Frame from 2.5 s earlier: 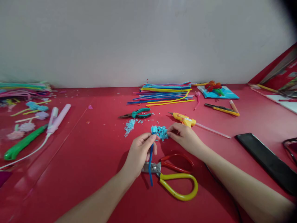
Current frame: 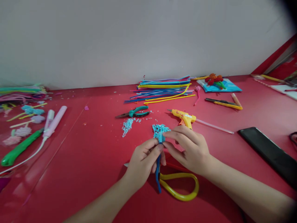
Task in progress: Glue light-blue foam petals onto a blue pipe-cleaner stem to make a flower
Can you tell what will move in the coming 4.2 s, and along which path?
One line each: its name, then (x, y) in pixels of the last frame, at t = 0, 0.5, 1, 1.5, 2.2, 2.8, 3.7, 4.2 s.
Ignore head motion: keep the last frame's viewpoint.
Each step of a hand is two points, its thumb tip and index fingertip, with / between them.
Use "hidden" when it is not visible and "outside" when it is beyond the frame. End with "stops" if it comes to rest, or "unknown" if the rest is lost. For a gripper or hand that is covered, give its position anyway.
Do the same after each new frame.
blue pipe-cleaner stem with light-blue flower head: (159, 161) (159, 161) (159, 161) (159, 160) (159, 162) (155, 158) (151, 153) (144, 156)
yellow hot glue gun: (185, 117) (185, 117) (185, 117) (185, 117) (185, 117) (183, 118) (184, 121) (178, 131)
left hand: (163, 145)/(165, 153) (163, 145)/(165, 154) (163, 146)/(165, 154) (164, 146)/(165, 154) (161, 144)/(166, 146) (156, 139)/(160, 142) (147, 131)/(150, 135) (147, 130)/(149, 135)
right hand: (168, 144)/(163, 137) (169, 145)/(165, 140) (169, 146)/(165, 140) (168, 146)/(165, 140) (171, 133)/(163, 133) (182, 124)/(191, 128) (175, 132)/(173, 131) (172, 138)/(178, 147)

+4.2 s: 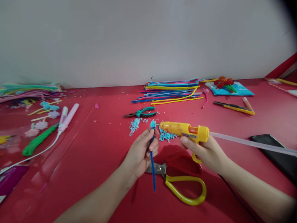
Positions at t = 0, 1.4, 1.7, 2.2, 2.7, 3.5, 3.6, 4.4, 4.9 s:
blue pipe-cleaner stem with light-blue flower head: (152, 155) (152, 153) (167, 153) (177, 168) (180, 170) (164, 158) (161, 156) (161, 160) (161, 161)
yellow hot glue gun: (187, 132) (190, 131) (188, 125) (176, 124) (172, 127) (196, 119) (193, 128) (197, 137) (197, 138)
left hand: (155, 130)/(157, 135) (153, 131)/(157, 135) (163, 139)/(166, 143) (175, 151)/(180, 153) (175, 153)/(179, 154) (162, 137)/(165, 140) (161, 136)/(164, 139) stops
right hand: (181, 139)/(186, 149) (182, 138)/(176, 140) (186, 127)/(174, 130) (189, 129)/(185, 126) (193, 124)/(194, 133) (189, 129)/(184, 131) (188, 133)/(184, 139) (191, 144)/(189, 152) (192, 143)/(192, 153)

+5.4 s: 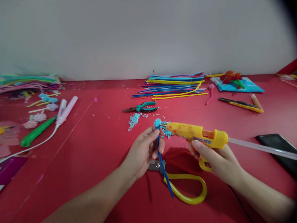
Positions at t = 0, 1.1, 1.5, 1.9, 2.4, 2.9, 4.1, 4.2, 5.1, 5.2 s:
blue pipe-cleaner stem with light-blue flower head: (160, 156) (150, 147) (147, 151) (151, 152) (157, 154) (156, 156) (158, 158) stops
yellow hot glue gun: (200, 135) (192, 120) stops
left hand: (159, 131)/(163, 137) (159, 132)/(163, 135) (159, 131)/(158, 136) (161, 133)/(162, 135) (168, 139)/(169, 140) (167, 139)/(169, 143) stops
right hand: (192, 143)/(195, 154) (193, 124)/(203, 132) (172, 130)/(169, 130) (176, 133)/(173, 135) (172, 138)/(170, 137) (178, 132)/(178, 135) (174, 138)/(174, 133) stops

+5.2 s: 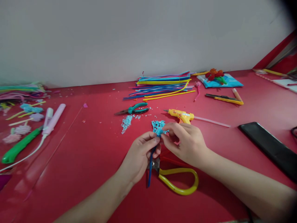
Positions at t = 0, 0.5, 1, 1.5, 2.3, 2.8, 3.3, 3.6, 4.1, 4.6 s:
blue pipe-cleaner stem with light-blue flower head: (151, 156) (150, 155) (144, 149) (144, 144) (142, 149) (142, 149) (142, 149) (141, 148) (142, 147) (144, 148)
yellow hot glue gun: (182, 116) (183, 118) (179, 104) (185, 110) (176, 129) (175, 129) (175, 129) (173, 130) (185, 109) (179, 115)
left hand: (160, 139)/(160, 141) (154, 134)/(158, 137) (149, 131)/(152, 133) (145, 130)/(149, 133) (142, 130)/(146, 131) (142, 129)/(146, 131) (142, 130)/(146, 132) (142, 129)/(145, 131) (143, 128)/(145, 131) (146, 130)/(149, 132)
right hand: (165, 136)/(163, 133) (182, 123)/(196, 129) (181, 112)/(181, 111) (179, 128)/(175, 127) (169, 139)/(170, 144) (169, 138)/(175, 146) (169, 138)/(173, 145) (167, 139)/(167, 142) (181, 117)/(180, 119) (175, 119)/(180, 121)

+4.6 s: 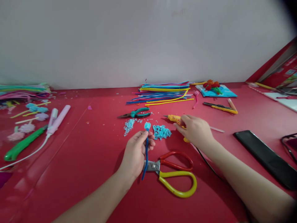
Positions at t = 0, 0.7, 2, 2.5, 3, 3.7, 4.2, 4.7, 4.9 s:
blue pipe-cleaner stem with light-blue flower head: (147, 150) (152, 151) (151, 158) (153, 159) (155, 158) (155, 156) (156, 156) (151, 151) (149, 150)
left hand: (149, 133)/(151, 135) (154, 135)/(156, 137) (160, 140)/(162, 147) (160, 140)/(162, 147) (161, 141)/(162, 147) (161, 141)/(163, 147) (160, 140)/(163, 145) (155, 136)/(156, 139) (153, 134)/(155, 137)
right hand: (176, 124)/(180, 126) (165, 137)/(160, 135) (168, 138)/(169, 141) (167, 139)/(167, 136) (166, 140)/(164, 136) (167, 141)/(165, 138) (167, 141)/(167, 137) (182, 129)/(191, 132) (180, 125)/(187, 130)

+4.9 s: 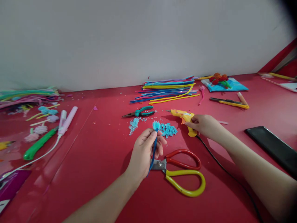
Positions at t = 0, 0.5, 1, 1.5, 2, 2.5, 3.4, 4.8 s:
blue pipe-cleaner stem with light-blue flower head: (155, 149) (152, 146) (149, 146) (150, 146) (150, 147) (150, 146) (150, 146) (159, 153)
yellow hot glue gun: (186, 117) (195, 112) (185, 131) (186, 133) (186, 134) (185, 134) (189, 112) (185, 117)
left hand: (158, 133)/(160, 136) (156, 135)/(159, 137) (151, 131)/(154, 138) (152, 132)/(154, 138) (152, 132)/(154, 138) (152, 132)/(154, 138) (153, 132)/(155, 136) (164, 137)/(164, 144)
right hand: (186, 122)/(193, 127) (189, 123)/(186, 121) (179, 139)/(180, 146) (179, 142)/(180, 146) (179, 141)/(179, 145) (177, 142)/(183, 150) (189, 117)/(193, 126) (173, 133)/(172, 135)

